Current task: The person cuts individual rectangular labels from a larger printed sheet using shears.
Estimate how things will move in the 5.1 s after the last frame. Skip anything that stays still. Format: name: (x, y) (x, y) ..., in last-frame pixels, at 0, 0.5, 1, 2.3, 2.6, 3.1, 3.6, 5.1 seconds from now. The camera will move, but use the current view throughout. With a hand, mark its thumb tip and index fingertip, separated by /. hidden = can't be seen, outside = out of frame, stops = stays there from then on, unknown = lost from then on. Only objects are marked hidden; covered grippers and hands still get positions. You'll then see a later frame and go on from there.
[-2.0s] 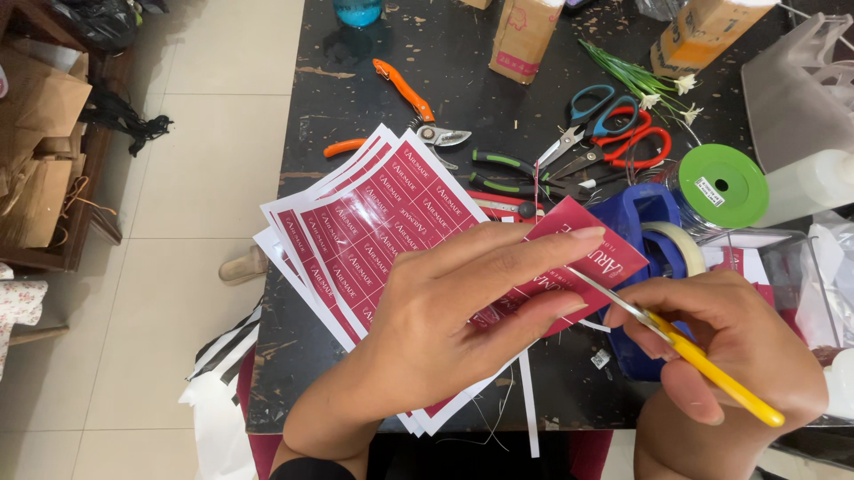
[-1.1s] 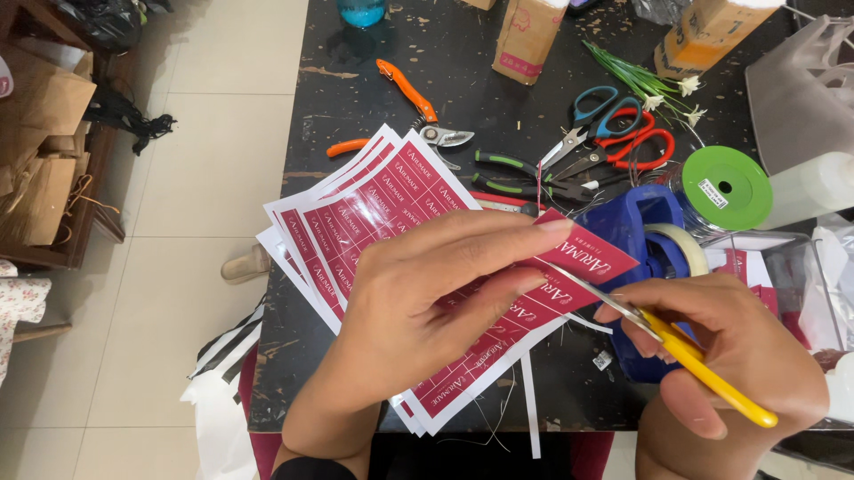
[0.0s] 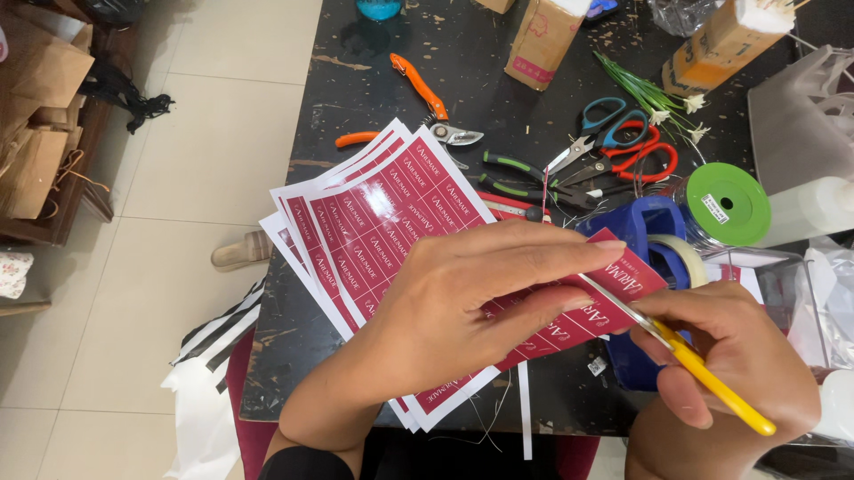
yellow-handled shears: (674, 345) (667, 344) (658, 341) (659, 294) (664, 292) (665, 338) stops
red label strip: (570, 297) (568, 297) (563, 298) (384, 234) (400, 211) (515, 276) (520, 285) (520, 288)
left hand: (584, 297)/(617, 250) (583, 298)/(615, 253) (581, 296)/(612, 253) (389, 216)/(400, 207) (432, 181)/(432, 152) (536, 268)/(498, 192) (547, 275)/(508, 189) (551, 278)/(521, 184)
right hand: (661, 368)/(630, 313) (640, 355)/(619, 317) (651, 368)/(615, 316) (612, 319)/(626, 269) (615, 331)/(628, 263) (714, 415)/(607, 304) (698, 406)/(612, 294) (711, 418)/(619, 306)

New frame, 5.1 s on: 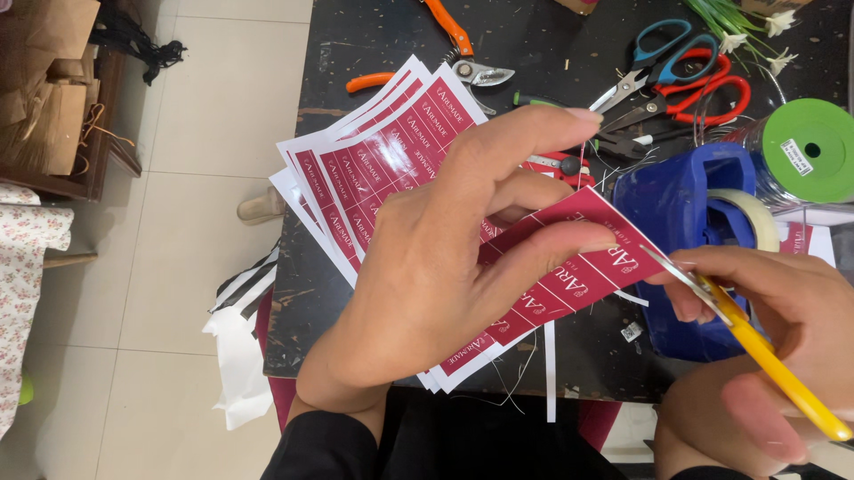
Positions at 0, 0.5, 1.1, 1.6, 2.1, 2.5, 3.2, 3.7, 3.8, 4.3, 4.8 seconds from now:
yellow-handled shears: (727, 315) (727, 313) (729, 318) (729, 316) (724, 316) (726, 318) (725, 322) (789, 269) (778, 272) (734, 313) (726, 323)
red label strip: (563, 261) (564, 263) (567, 264) (568, 266) (580, 282) (585, 286) (584, 292) (592, 281) (589, 277) (600, 240) (606, 247)
left hand: (604, 249)/(572, 123) (602, 251)/(573, 126) (602, 249)/(565, 117) (601, 251)/(570, 117) (625, 268)/(613, 124) (627, 270)/(617, 119) (631, 279)/(630, 120) (621, 255)/(579, 218) (617, 242)/(621, 217) (610, 263)/(640, 170) (619, 269)/(658, 178)
right hand: (784, 410)/(671, 272) (778, 409)/(673, 269) (753, 388)/(668, 283) (743, 387)/(674, 290) (755, 395)/(675, 267) (736, 378)/(676, 273) (753, 394)/(659, 279) (774, 363)/(720, 226) (751, 359)/(719, 222) (808, 413)/(663, 279) (795, 414)/(659, 283)

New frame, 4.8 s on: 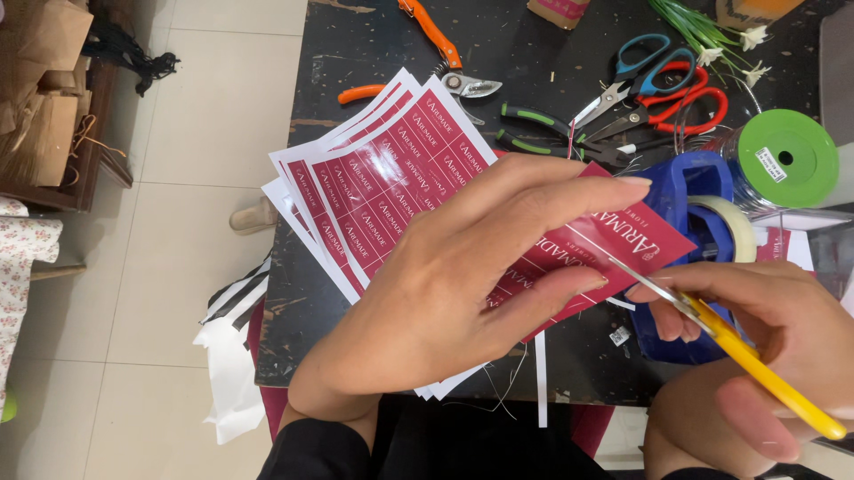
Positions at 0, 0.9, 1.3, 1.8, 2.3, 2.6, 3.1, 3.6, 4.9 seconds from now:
yellow-handled shears: (707, 324) (713, 326) (713, 327) (712, 327) (703, 318) (704, 327) (709, 330) (702, 329) (690, 267)
red label strip: (587, 251) (588, 257) (585, 259) (584, 260) (580, 262) (586, 273) (591, 279) (590, 282) (486, 193)
left hand: (600, 272)/(632, 187) (603, 282)/(637, 196) (602, 285)/(635, 200) (602, 288)/(638, 202) (587, 261)/(627, 206) (601, 274)/(653, 225) (601, 278)/(650, 232) (602, 282)/(652, 233) (488, 192)/(524, 151)
right hand: (772, 409)/(644, 287) (761, 397)/(648, 303) (748, 393)/(652, 305) (741, 391)/(657, 309) (756, 396)/(647, 297) (741, 395)/(658, 296) (685, 357)/(653, 300) (727, 392)/(658, 307) (643, 295)/(673, 248)

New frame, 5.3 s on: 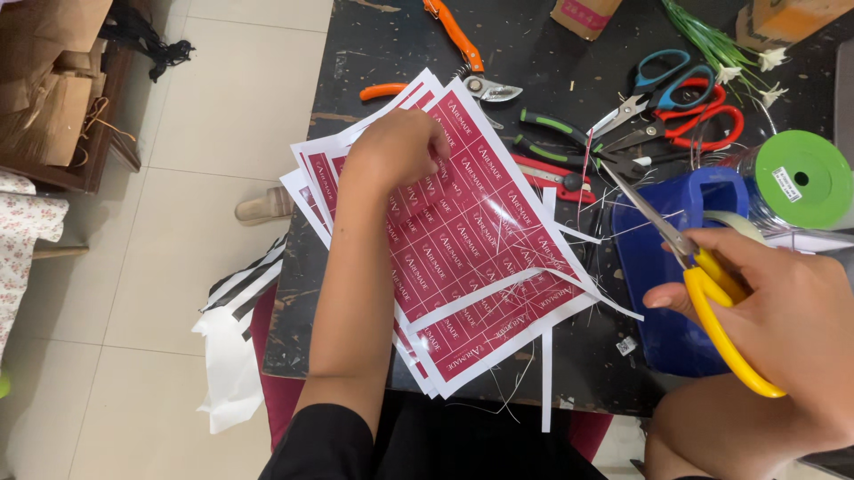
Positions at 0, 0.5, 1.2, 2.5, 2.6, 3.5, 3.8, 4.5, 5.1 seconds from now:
yellow-handled shears: (695, 268) (741, 311) (714, 330) stops
red label strip: (424, 187) (533, 206) (586, 270) (588, 276) (587, 277) (586, 279) (586, 279) (588, 276) (585, 268)
left hand: (418, 161)/(445, 165) (568, 197)/(551, 120) (627, 267)/(601, 127) (635, 271)/(618, 129) (633, 274)/(620, 132) (630, 271)/(615, 130) (633, 269)/(609, 125) (630, 264)/(613, 123) (625, 253)/(608, 114)
right hand: (651, 297)/(694, 246) (753, 405)/(693, 267) (708, 387)/(656, 279) (769, 418)/(655, 286) (769, 416)/(653, 283) (725, 388)/(658, 282) (704, 368)/(659, 281) (701, 356)/(659, 284) (735, 372)/(656, 287)

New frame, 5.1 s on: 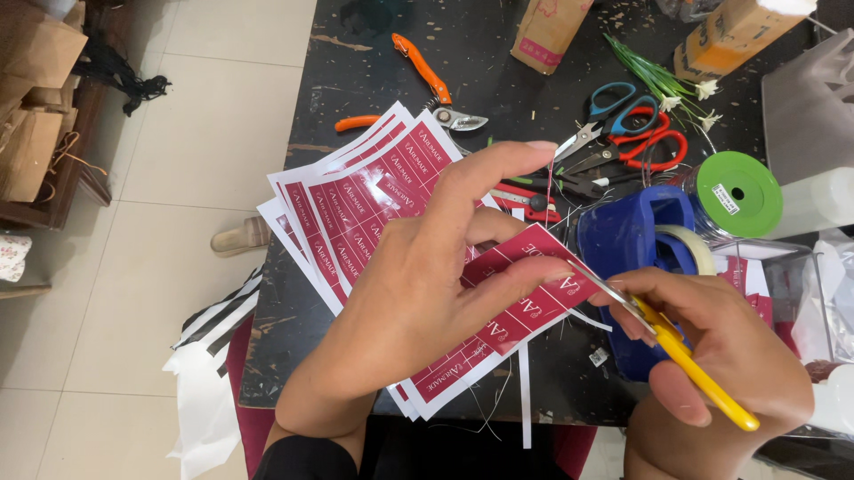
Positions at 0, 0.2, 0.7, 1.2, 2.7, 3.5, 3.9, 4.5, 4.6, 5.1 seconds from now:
yellow-handled shears: (660, 335) (661, 335) (659, 332) (652, 330) (704, 293) (666, 312) (677, 314) (679, 297) (674, 299) (686, 305)
red label strip: (527, 285) (528, 285) (528, 286) (533, 296) (550, 302) (548, 253) (534, 228) (517, 254) (528, 284) (552, 308)
left hand: (561, 270)/(536, 152) (561, 271)/(534, 152) (561, 272)/(533, 150) (569, 281)/(543, 160) (589, 287)/(572, 166) (551, 213)/(590, 204) (527, 183)/(538, 172) (492, 200)/(521, 197) (523, 227)/(545, 205) (577, 281)/(648, 262)
right hand: (675, 375)/(609, 301) (672, 375)/(613, 298) (650, 358)/(614, 304) (679, 397)/(606, 290) (707, 337)/(656, 270) (617, 374)/(636, 291) (678, 316)/(644, 285) (670, 340)/(648, 268) (664, 342)/(647, 267) (688, 359)/(639, 276)

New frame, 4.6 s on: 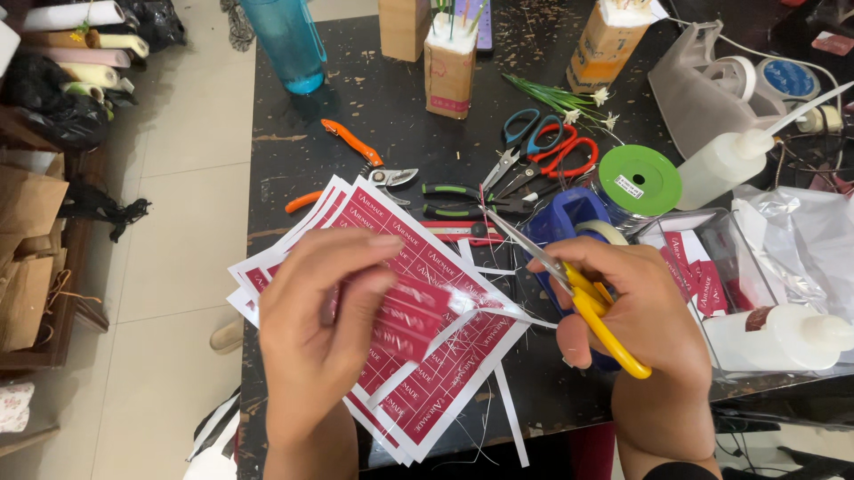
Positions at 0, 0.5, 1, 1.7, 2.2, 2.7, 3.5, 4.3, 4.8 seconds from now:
yellow-handled shears: (574, 291) (570, 294) (570, 289) (543, 273) (573, 283) (575, 282) (579, 303) (644, 253) (687, 252)
red label strip: (398, 312) (440, 326) (403, 328) (378, 289) (412, 294) (466, 306) (486, 347) (524, 288) (582, 207)
thin white paper trimming: hidden (493, 262) hidden hidden (506, 226) (500, 232) (476, 254) hidden hidden
left hand: (385, 269)/(392, 248) (460, 298)/(495, 270) (437, 283)/(458, 258) (373, 245)/(388, 232) (418, 260)/(389, 215) (477, 296)/(452, 226) (438, 255)/(440, 249) (458, 281)/(448, 274) (537, 322)/(530, 253)
right hand: (582, 329)/(540, 269) (574, 340)/(538, 278) (535, 340)/(557, 265) (508, 327)/(534, 256) (539, 331)/(553, 245) (527, 294)/(535, 262) (535, 327)/(530, 291) (594, 282)/(604, 241) (651, 242)/(683, 235)

